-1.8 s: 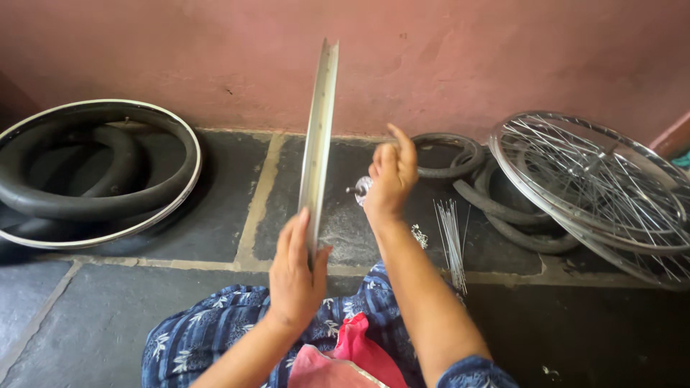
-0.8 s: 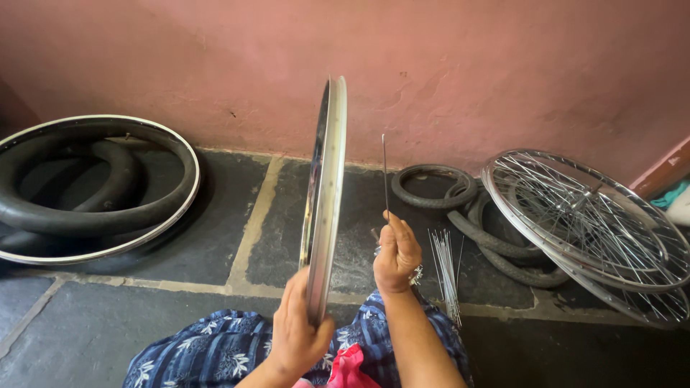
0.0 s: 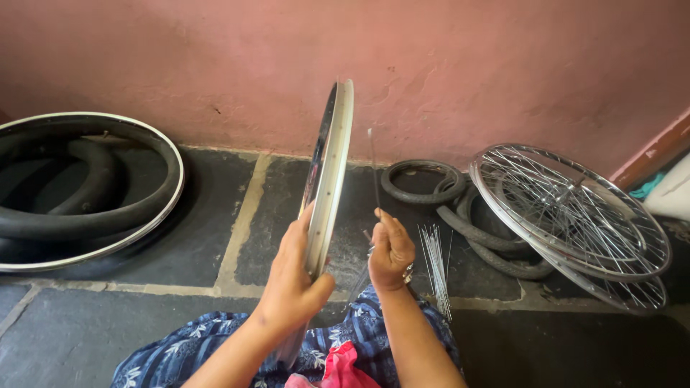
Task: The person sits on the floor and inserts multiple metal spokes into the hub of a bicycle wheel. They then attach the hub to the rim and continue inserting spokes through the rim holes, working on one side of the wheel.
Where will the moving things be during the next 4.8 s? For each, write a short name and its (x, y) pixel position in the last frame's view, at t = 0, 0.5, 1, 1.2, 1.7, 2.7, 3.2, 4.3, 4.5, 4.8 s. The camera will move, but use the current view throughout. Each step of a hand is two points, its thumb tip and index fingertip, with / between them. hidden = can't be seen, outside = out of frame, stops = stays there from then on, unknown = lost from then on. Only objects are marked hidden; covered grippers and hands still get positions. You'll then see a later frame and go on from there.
silver bicycle rim: (327, 205) (310, 197) (285, 205) (281, 205) (280, 204) (281, 206) (275, 206) (283, 217) stops
metal wheel hub: (408, 274) (400, 277) (393, 279) (390, 280) (381, 277) (371, 279) (365, 280) (379, 288) stops
thin metal spoke: (375, 183) (360, 188) (350, 197) (334, 196) (326, 194) (317, 191) (310, 192) (310, 211) stops
left hand: (321, 270)/(308, 203) (300, 314)/(287, 252) (287, 339)/(272, 288) (284, 337)/(273, 286) (283, 336)/(270, 287) (283, 339)/(273, 289) (285, 339)/(263, 297) (282, 181)/(284, 181) (282, 179)/(283, 179) (280, 179)/(279, 171)
right hand: (378, 225)/(377, 211) (370, 226)/(367, 213) (360, 226)/(358, 213) (349, 226)/(347, 213) (341, 224)/(339, 211) (333, 225)/(331, 212) (325, 226)/(324, 213) (334, 240)/(332, 227) stops

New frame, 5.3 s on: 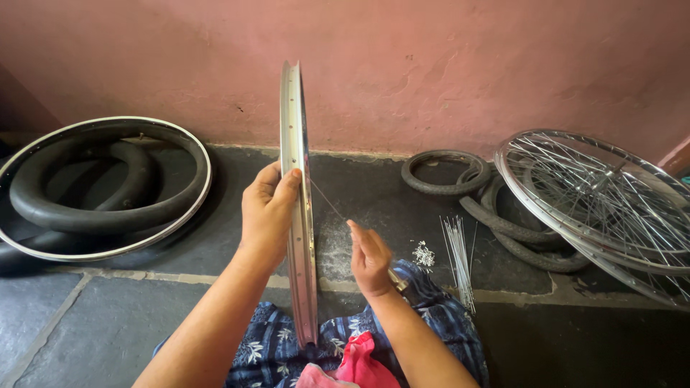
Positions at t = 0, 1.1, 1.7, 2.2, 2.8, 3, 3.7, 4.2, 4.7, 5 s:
silver bicycle rim: (300, 209) (272, 231) (274, 234) (279, 230) (286, 231) (285, 235) (288, 228) (290, 225) (282, 227) (282, 238)
metal wheel hub: (398, 281) (328, 247) (338, 241) (339, 240) (328, 245) (327, 253) (327, 244) (333, 242) (340, 245) (339, 238)
thin metal spoke: (329, 202) (311, 207) (318, 207) (320, 204) (293, 139) (291, 139) (310, 178) (323, 205) (321, 203) (320, 210)
left hand: (300, 173)/(303, 164) (292, 183)/(288, 162) (288, 197)/(286, 172) (297, 188)/(295, 168) (309, 189)/(308, 167) (308, 188)/(306, 166) (316, 172)/(312, 159) (314, 179)/(313, 164) (305, 190)/(303, 173) (304, 208)/(304, 193)
right hand: (352, 233)/(349, 221) (434, 271)/(433, 264) (417, 280)/(414, 276) (395, 266)/(394, 264) (396, 286)/(393, 285) (388, 271)/(388, 263) (408, 304)/(413, 311) (396, 282)/(400, 284) (411, 275)/(407, 273) (435, 274)/(431, 275)

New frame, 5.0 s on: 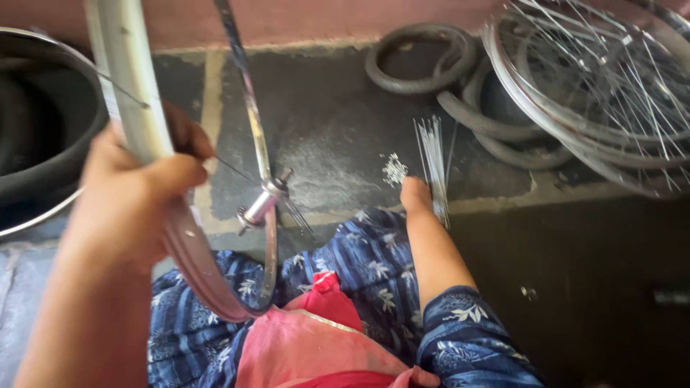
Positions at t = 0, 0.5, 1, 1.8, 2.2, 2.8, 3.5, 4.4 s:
silver bicycle rim: (178, 221) (209, 140) (218, 117) (229, 123) (228, 124) (229, 128) (219, 130) (214, 136)
metal wheel hub: (264, 202) (264, 204) (263, 183) (268, 179) (270, 181) (272, 191) (264, 194) (261, 199)
thin metal spoke: (229, 167) (187, 96) (198, 71) (214, 93) (213, 94) hidden hidden hidden
small spoke nipple: hidden hidden (293, 66) (139, 49) (140, 63) (163, 73) (160, 70) (155, 77)
left hand: (201, 171)/(196, 147) (246, 178)/(245, 157) (252, 146)/(247, 128) (262, 152)/(254, 135) (264, 154)/(262, 125) (265, 156)/(264, 132) (259, 156)/(257, 122) (260, 153)/(259, 118)
right hand: (407, 181)/(403, 181) (402, 178)/(402, 175) (306, 78)/(305, 64) (158, 47)/(146, 31) (161, 71)/(147, 52) (163, 75)/(183, 25) (159, 86)/outside (144, 88)/outside

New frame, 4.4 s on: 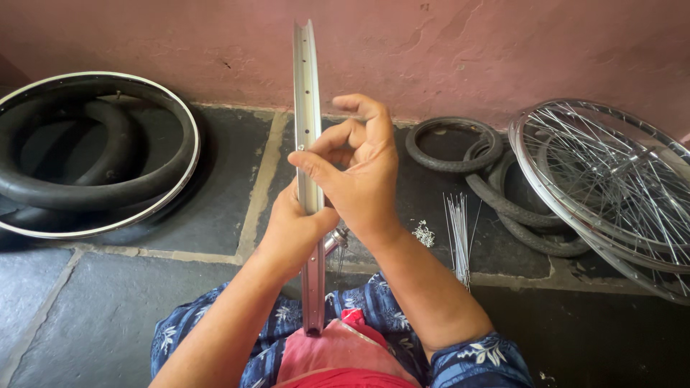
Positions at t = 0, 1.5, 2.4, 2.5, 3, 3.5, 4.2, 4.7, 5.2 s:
silver bicycle rim: (309, 189) (304, 177) (306, 174) (308, 161) (305, 185) (312, 185) (320, 179) (316, 178) (331, 183)
metal wheel hub: (333, 241) (337, 233) (340, 201) (337, 205) (332, 209) (332, 185) (340, 194) (336, 188) (351, 189)
thin metal spoke: hidden (297, 144) (325, 165) hidden hidden hidden hidden hidden hidden
thin metal spoke: hidden (349, 239) (362, 264) (363, 270) (340, 254) (337, 208) (344, 213) (343, 207) hidden
small spoke nipple: (301, 149) (290, 130) hidden hidden hidden hidden hidden hidden hidden
left hand: (340, 206)/(344, 181) (324, 196)/(328, 179) (329, 228)/(323, 191) (331, 218)/(327, 179) (329, 238)/(321, 199) (335, 253)/(328, 228) (335, 290)/(329, 276) (332, 224)/(319, 211) (336, 244)/(315, 241)
right hand: (292, 155)/(335, 93) (348, 241)/(352, 240) (358, 239)/(352, 235) (357, 243)/(351, 239) (339, 236)/(332, 234) (342, 210)/(337, 214) (353, 213)/(346, 213) (349, 202)/(343, 202) (351, 199)/(345, 197)

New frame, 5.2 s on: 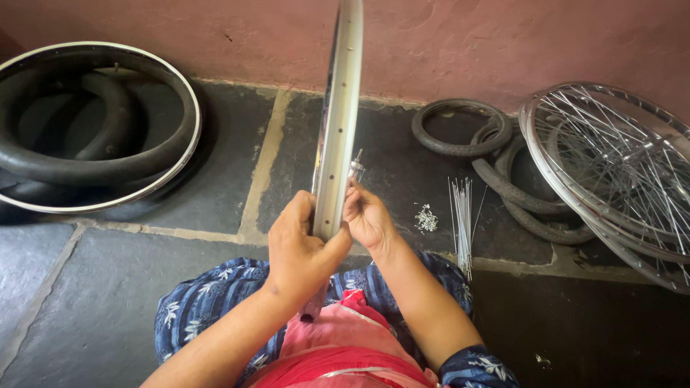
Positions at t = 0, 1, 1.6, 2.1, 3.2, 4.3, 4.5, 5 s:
silver bicycle rim: (335, 162) (321, 164) (291, 176) (265, 167) (308, 147) (319, 142) (316, 143) (313, 142)
metal wheel hub: (356, 169) (343, 201) (328, 193) (323, 181) (332, 183) (339, 183) (340, 183) hidden
thin metal spoke: hidden hidden (282, 217) (258, 198) hidden hidden hidden hidden
left hand: (339, 224)/(318, 221) (337, 231)/(317, 208) (309, 244)/(307, 206) (295, 227)/(290, 195) (327, 228)/(312, 198) (333, 238)/(320, 201) (337, 236)/(327, 204) (334, 238)/(327, 205)
right hand: (355, 180)/(349, 178) (336, 203)/(324, 204) (418, 225)/(415, 221) (419, 236)/(423, 236) (309, 216)/(295, 199) (302, 233)/(337, 183) (303, 220)/(333, 182) (300, 229)/(334, 182)

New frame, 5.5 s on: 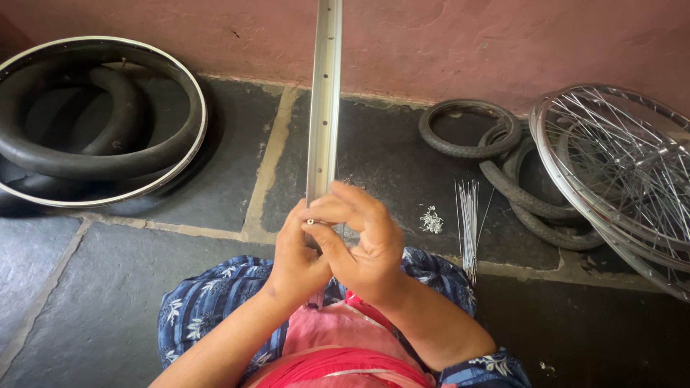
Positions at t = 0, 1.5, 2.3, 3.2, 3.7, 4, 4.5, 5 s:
silver bicycle rim: (323, 145) (308, 157) (305, 121) (303, 157) (304, 156) (310, 158) (318, 160) (325, 159)
metal wheel hub: hidden (340, 185) (320, 129) (300, 159) (324, 161) (327, 161) (336, 166) (336, 166)
thin metal spoke: hidden hidden (332, 172) (322, 182) (326, 179) (331, 181) (337, 186) hidden
small spoke nipple: hidden hidden hidden (295, 33) (299, 31) (310, 32) (321, 34) (334, 42)
small spoke nipple: (310, 222) (292, 223) hidden (300, 165) (303, 165) (309, 169) (316, 174) (324, 181)
left hand: (339, 239)/(332, 209) (325, 240)/(325, 213) (318, 208)/(309, 184) (340, 219)/(315, 204) (338, 221)/(314, 215) (344, 228)/(319, 217) (348, 234)/(318, 219) (336, 256)/(337, 226)
right hand: (307, 229)/(341, 187) (342, 198)/(350, 207) (337, 204)/(338, 207) (320, 178)/(308, 180) (318, 181)/(312, 187) (322, 185)/(313, 190) (327, 192)/(315, 195) (371, 208)/(372, 205)

